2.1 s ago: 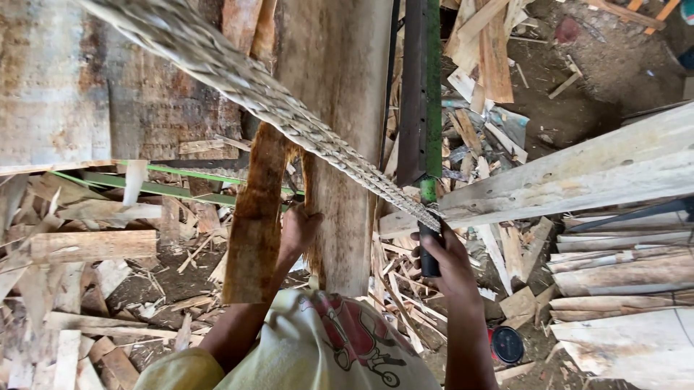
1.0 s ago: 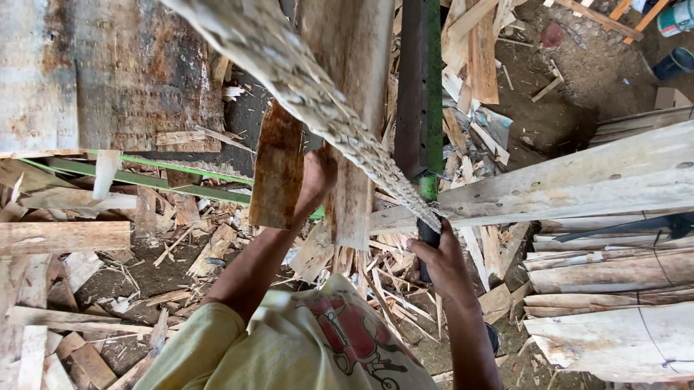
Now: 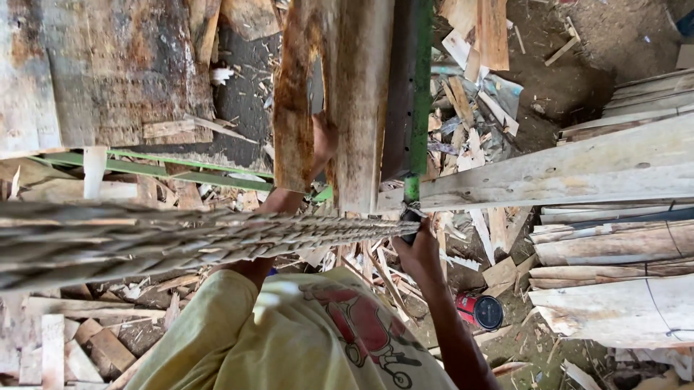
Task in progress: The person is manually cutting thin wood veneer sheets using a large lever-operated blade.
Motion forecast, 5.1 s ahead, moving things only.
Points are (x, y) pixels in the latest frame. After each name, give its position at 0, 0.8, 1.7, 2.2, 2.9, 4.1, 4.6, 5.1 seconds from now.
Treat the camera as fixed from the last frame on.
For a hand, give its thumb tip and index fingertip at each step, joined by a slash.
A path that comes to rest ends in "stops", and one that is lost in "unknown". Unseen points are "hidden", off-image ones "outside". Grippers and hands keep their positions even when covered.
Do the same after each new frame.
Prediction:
thin wood veneer sheet with ragged split: (349, 81) (329, 85) (299, 96) (279, 91) (285, 90) (303, 64) (281, 67) (298, 76)
green lever blade with black handle: (412, 97) (392, 109) (398, 98) (398, 98) (398, 98) (398, 98) (398, 98) (396, 93)
left hand: (326, 125)/(327, 118) (308, 119)/(313, 119) (272, 220)/(271, 206) (193, 222)/(192, 207) (197, 222)/(188, 197) (290, 201)/(302, 193) (221, 206)/(229, 203) (240, 198)/(235, 177)
right hand: (397, 238)/(412, 222) (372, 232)/(384, 220) (392, 247)/(390, 233) (329, 256)/(346, 238) (361, 271)/(362, 266) (254, 215)/(275, 184) (276, 243)/(281, 227) (430, 243)/(402, 224)

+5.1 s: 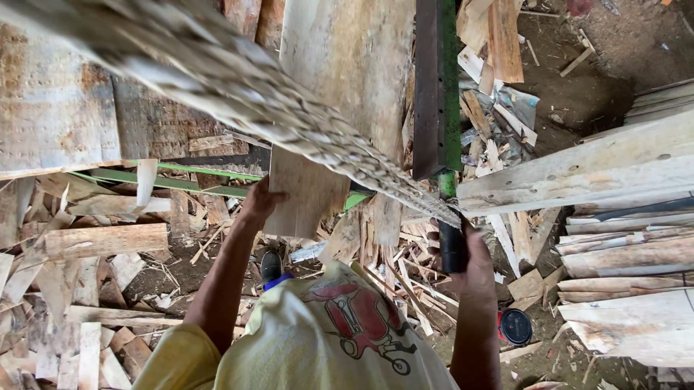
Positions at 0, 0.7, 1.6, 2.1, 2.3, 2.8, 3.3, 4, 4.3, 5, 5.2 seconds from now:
thin wood veneer sheet with ragged split: (342, 81) (339, 72) (342, 78) (345, 86) (339, 79) (327, 97) (313, 117) (275, 127) (210, 159) (240, 148) (275, 143)
green lever blade with black handle: (439, 92) (443, 84) (443, 88) (421, 110) (434, 99) (442, 107) (411, 102) stops
left hand: (288, 196)/(282, 177) (295, 154)/(300, 153) (293, 156)/(291, 136) (286, 154)/(288, 148) (278, 139)/(289, 143) (269, 178)/(278, 181) (261, 217)/(261, 211) (239, 203)/(240, 193) (188, 205)/(179, 193) (242, 198)/(243, 189) (293, 215)/(297, 211)
right hand: (480, 232)/(448, 216) (434, 232)/(451, 203) (433, 227)/(451, 210) (396, 236)/(408, 227) (414, 229)/(425, 217) (443, 215)/(438, 205) (367, 261)/(367, 251) (350, 243)/(344, 244) (330, 204)/(330, 191) (360, 235)/(355, 224) (373, 261)/(373, 245)

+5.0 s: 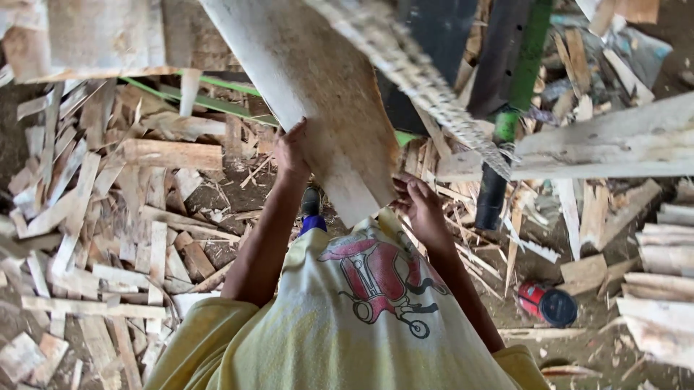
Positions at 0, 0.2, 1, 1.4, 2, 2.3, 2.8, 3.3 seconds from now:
thin wood veneer sheet with ragged split: (309, 70) (344, 72) (344, 78) (333, 88) (339, 77) (354, 92) (311, 85) (154, 81)
green lever blade with black handle: (514, 54) (514, 54) (551, 83) (549, 78) (548, 72) (504, 23) stops
left hand: (302, 125)/(304, 117) (349, 153)/(352, 150) (374, 193)/(371, 169) (369, 202)/(368, 192) (362, 176)/(360, 165) (345, 153)/(335, 135) (331, 150)/(332, 147) (117, 97)/(130, 91)
right hand: (414, 185)/(410, 174) (422, 214)/(425, 198) (497, 206)/(520, 184) (497, 208)/(527, 185) (502, 189)/(503, 183) (482, 215)/(507, 209) (445, 251)/(440, 238) (367, 180)/(372, 167)

